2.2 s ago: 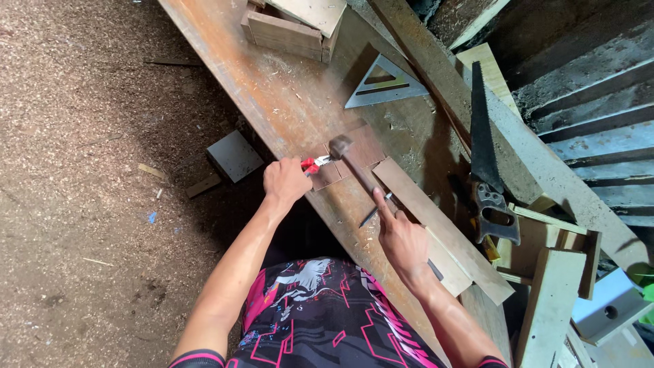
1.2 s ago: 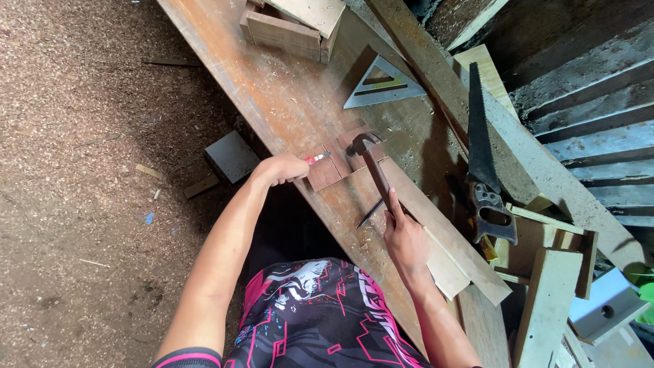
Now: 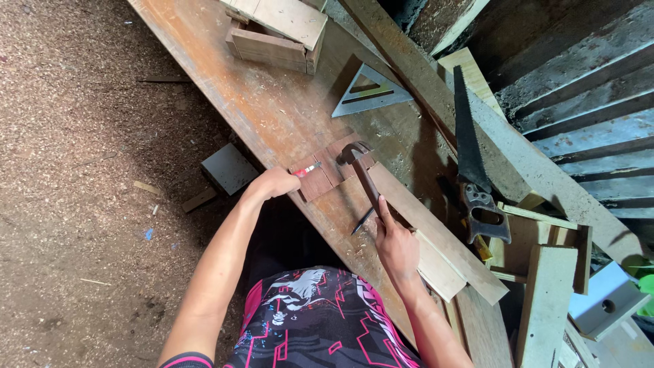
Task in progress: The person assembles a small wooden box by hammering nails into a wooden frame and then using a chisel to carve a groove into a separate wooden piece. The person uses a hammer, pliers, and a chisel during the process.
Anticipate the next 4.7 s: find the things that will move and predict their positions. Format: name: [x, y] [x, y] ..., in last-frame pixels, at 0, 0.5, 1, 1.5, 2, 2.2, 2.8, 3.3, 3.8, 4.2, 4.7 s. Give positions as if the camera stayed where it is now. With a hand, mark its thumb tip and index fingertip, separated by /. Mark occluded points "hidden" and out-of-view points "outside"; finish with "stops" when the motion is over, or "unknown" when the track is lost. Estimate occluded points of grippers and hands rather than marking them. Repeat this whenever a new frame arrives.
left hand: [291, 186]/[284, 190] [296, 186]/[291, 183] [293, 182]/[288, 182] [293, 182]/[286, 182] [298, 183]/[287, 181] [295, 182]/[289, 182] [299, 184]/[287, 182] [292, 189]/[286, 185] [292, 185]/[287, 186] [294, 189]/[289, 187] [295, 182]/[291, 176]
right hand: [377, 221]/[383, 194] [378, 222]/[384, 196] [378, 223]/[384, 197] [377, 224]/[383, 197] [375, 219]/[381, 192] [371, 221]/[367, 194] [374, 216]/[375, 191] [376, 220]/[377, 193] stops

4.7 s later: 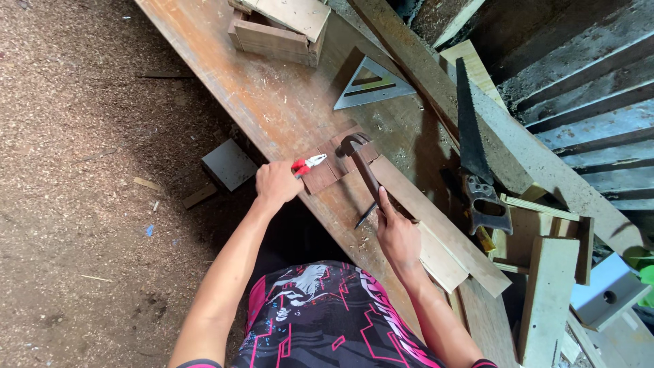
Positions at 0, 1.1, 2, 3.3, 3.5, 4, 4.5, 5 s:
left hand: [297, 176]/[293, 170] [292, 178]/[286, 176] [287, 167]/[287, 161] [293, 176]/[288, 171] [295, 181]/[286, 183] [292, 164]/[292, 158] [290, 171]/[285, 168] [294, 176]/[289, 176]

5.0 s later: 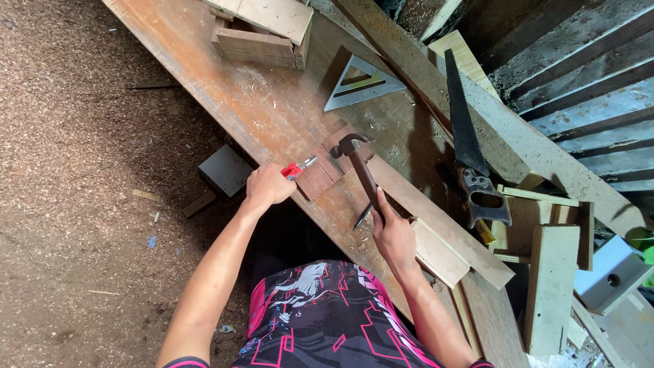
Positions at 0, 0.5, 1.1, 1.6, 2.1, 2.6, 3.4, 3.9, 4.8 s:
claw hammer with brown handle: [370, 188] [371, 188] [369, 181] [367, 170] [372, 184] [370, 184] [370, 184] [371, 184] [364, 184]
right hand: [374, 213]/[380, 187] [374, 211]/[379, 186] [377, 204]/[374, 176] [378, 199]/[372, 169] [376, 212]/[379, 185] [375, 209]/[378, 182] [374, 209]/[380, 182] [375, 207]/[378, 181] [374, 213]/[367, 185]

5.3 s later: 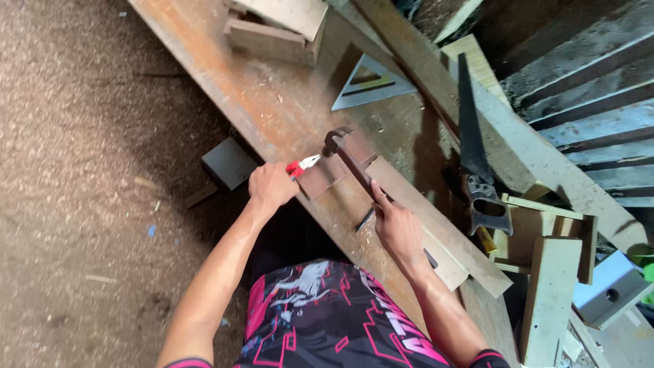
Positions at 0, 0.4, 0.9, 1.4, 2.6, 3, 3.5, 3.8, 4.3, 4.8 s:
claw hammer with brown handle: [369, 184] [369, 185] [370, 187] [372, 188] [372, 198] stops
red-handled pliers: [294, 169] [293, 173] [303, 182] [308, 172] [297, 177] [303, 184] [301, 176] [302, 166] [298, 165] [300, 171]
small reddish-brown wooden panel: [332, 164] [332, 164] [341, 173] stops
left hand: [291, 181]/[284, 179] [287, 186]/[282, 185] [296, 193]/[288, 192] [296, 173]/[293, 170] [295, 190]/[287, 189] [305, 198]/[296, 199] [295, 180]/[288, 174] [288, 160]/[293, 154] [289, 173]/[290, 166] [288, 180]/[288, 176]
right hand: [376, 212]/[373, 182] [375, 211]/[380, 184] [374, 211]/[380, 184] [374, 210]/[380, 184] [373, 225]/[386, 200] stops

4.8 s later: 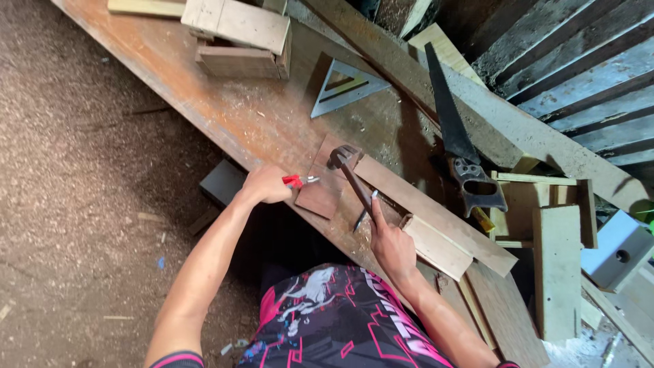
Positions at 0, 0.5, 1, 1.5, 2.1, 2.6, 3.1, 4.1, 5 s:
claw hammer with brown handle: [364, 198] [368, 193] [374, 187] [368, 189] [369, 185] [369, 185] [378, 209] [385, 211] [285, 108]
red-handled pliers: [292, 181] [300, 182] [319, 187] [336, 197] [318, 175] [316, 178] [308, 173] [353, 130] [353, 130]
small reddish-brown wooden panel: [328, 177] [335, 170] [344, 164] [343, 165] [344, 162] [344, 162] [344, 162] [334, 158] [294, 151]
left hand: [281, 191]/[282, 188] [301, 189]/[297, 179] [318, 203]/[315, 205] [340, 208]/[335, 211] [306, 180]/[304, 172] [317, 192]/[306, 180] [301, 159]/[303, 174] [342, 192]/[324, 149] [303, 176]/[277, 133]
right hand: [371, 223]/[377, 193] [373, 218]/[381, 191] [373, 212]/[385, 185] [369, 212]/[381, 186] [371, 212]/[383, 185] [370, 212]/[383, 187] [364, 224]/[378, 208] [386, 196]/[393, 197] [273, 109]/[284, 106]

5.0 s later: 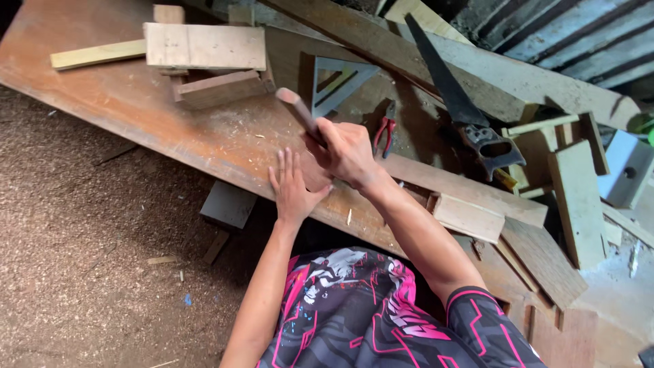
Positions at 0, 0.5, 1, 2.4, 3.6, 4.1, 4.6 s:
claw hammer with brown handle: [318, 133] [295, 121] [357, 175] [271, 139] [282, 136] [283, 152] [332, 178]
small reddish-brown wooden panel: [316, 166] [315, 167] [325, 158] [320, 166] hidden [285, 154] [300, 140]
long thin wooden strip: [460, 188] [460, 188] [460, 188] [425, 191] [379, 193] stops
left hand: [330, 187]/[293, 151] [329, 191]/[296, 154] [327, 188]/[290, 152] [247, 114]/[254, 113] [300, 145]/[286, 110] [260, 129]/[252, 116] [262, 128]/[249, 111]
right hand: [303, 136]/[317, 131] [275, 118]/[287, 110] [359, 174]/[364, 164] [368, 198]/[368, 166] [260, 166]/[273, 107] [274, 136]/[274, 146] [376, 198]/[370, 217]

